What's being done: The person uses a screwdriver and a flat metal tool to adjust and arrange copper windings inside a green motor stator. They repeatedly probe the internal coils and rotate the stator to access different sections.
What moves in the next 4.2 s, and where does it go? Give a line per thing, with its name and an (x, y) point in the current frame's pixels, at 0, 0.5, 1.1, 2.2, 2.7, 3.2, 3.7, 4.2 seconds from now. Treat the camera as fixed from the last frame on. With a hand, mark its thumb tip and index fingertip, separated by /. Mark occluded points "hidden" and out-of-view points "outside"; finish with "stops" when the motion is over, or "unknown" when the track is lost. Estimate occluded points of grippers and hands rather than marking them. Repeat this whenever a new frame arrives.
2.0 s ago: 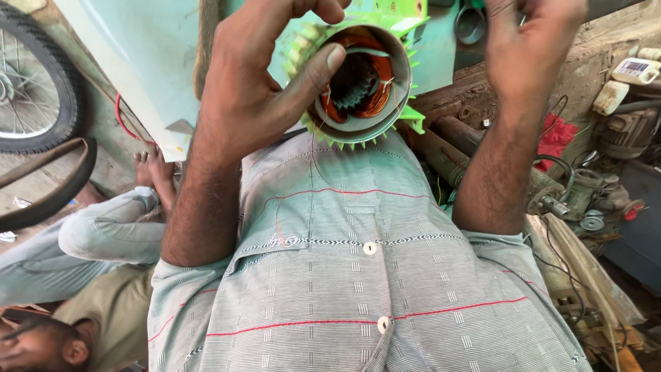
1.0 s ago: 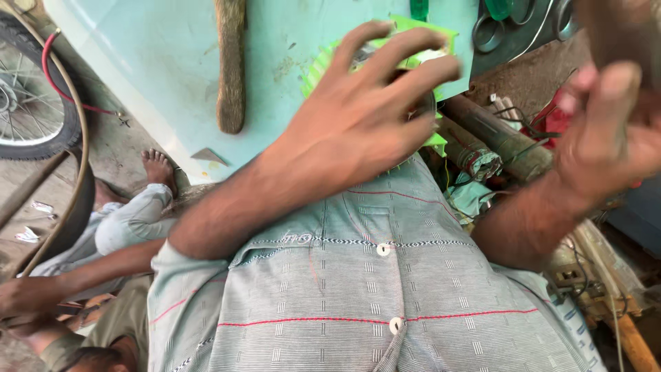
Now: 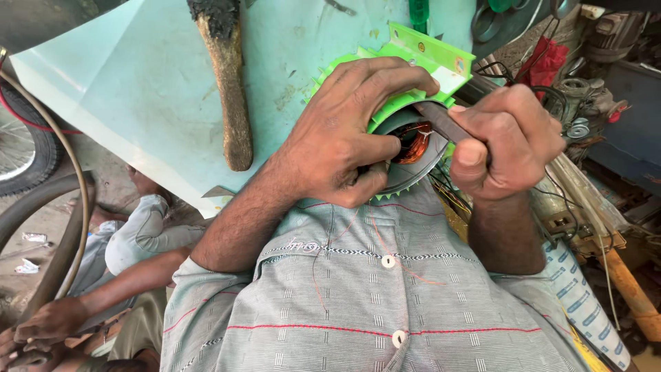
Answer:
green motor stator with copper windings: (403, 119) (396, 113) (396, 103) (396, 105) (392, 95) (392, 84) (393, 82) (455, 53)
flat dark metal tool: (449, 126) (432, 123) (427, 109) (459, 140) (446, 113) (542, 131) (535, 135) (512, 164)
left hand: (371, 181)/(380, 151) (372, 175)/(378, 143) (385, 92)/(403, 52) (382, 120)/(399, 65) (379, 117)/(399, 57) (382, 140)/(416, 68) (430, 179)/(430, 164) (454, 132)/(440, 99)
right hand: (455, 140)/(464, 113) (419, 137)/(443, 108) (410, 109)/(442, 105) (454, 144)/(481, 124) (427, 113)/(450, 110) (579, 156)/(553, 113) (562, 165)/(544, 120) (499, 201)/(524, 145)

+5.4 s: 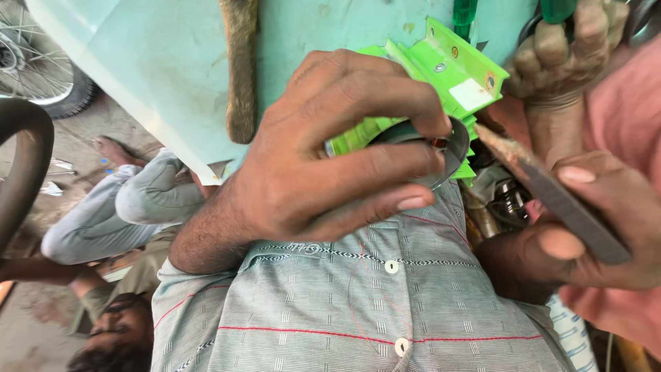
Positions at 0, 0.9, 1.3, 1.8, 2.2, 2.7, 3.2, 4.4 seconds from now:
green motor stator with copper windings: (418, 112) (383, 130) (371, 131) (362, 148) (363, 160) (362, 150) (361, 153) (365, 181)
flat dark metal tool: (553, 193) (524, 94) (440, 197) (370, 215) (349, 205) (357, 174) (351, 203) (338, 307)
left hand: (420, 204)/(421, 153) (276, 208)/(308, 81) (332, 177)/(329, 146) (330, 214)/(293, 126) (324, 224)/(317, 143) (326, 215)/(316, 125) (324, 228)/(317, 132) (282, 227)/(371, 134)
right hand: (550, 275)/(588, 199) (555, 177)/(561, 90) (432, 225)/(485, 196) (347, 233)/(378, 177) (334, 230)/(374, 185) (342, 193)/(361, 175) (316, 234)/(377, 176) outside/(396, 296)

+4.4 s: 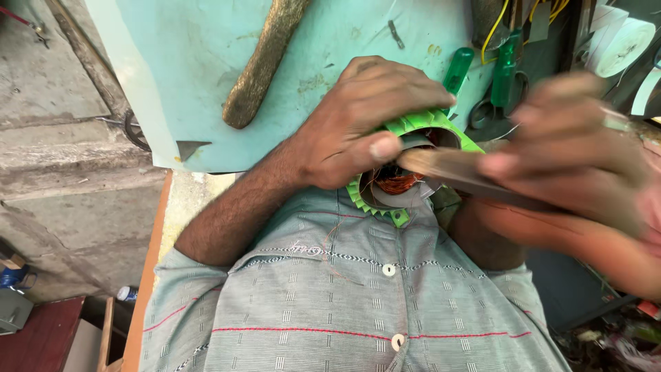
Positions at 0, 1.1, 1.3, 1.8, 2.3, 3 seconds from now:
green motor stator with copper windings: (408, 153) (398, 135) (397, 134) (407, 127) (404, 108) (400, 84)
flat dark metal tool: (475, 176) (458, 198) (450, 203) (480, 193) (481, 191) (574, 189)
left hand: (394, 144)/(443, 97) (428, 118)/(427, 105) (429, 119)/(423, 105) (432, 118)/(447, 102) (365, 223)/(365, 129) (275, 18)/(279, 21)
right hand: (503, 225)/(500, 183) (429, 135)/(448, 129) (445, 136)/(456, 133) (484, 140)/(492, 131) (514, 133)/(520, 112) outside/(601, 146)

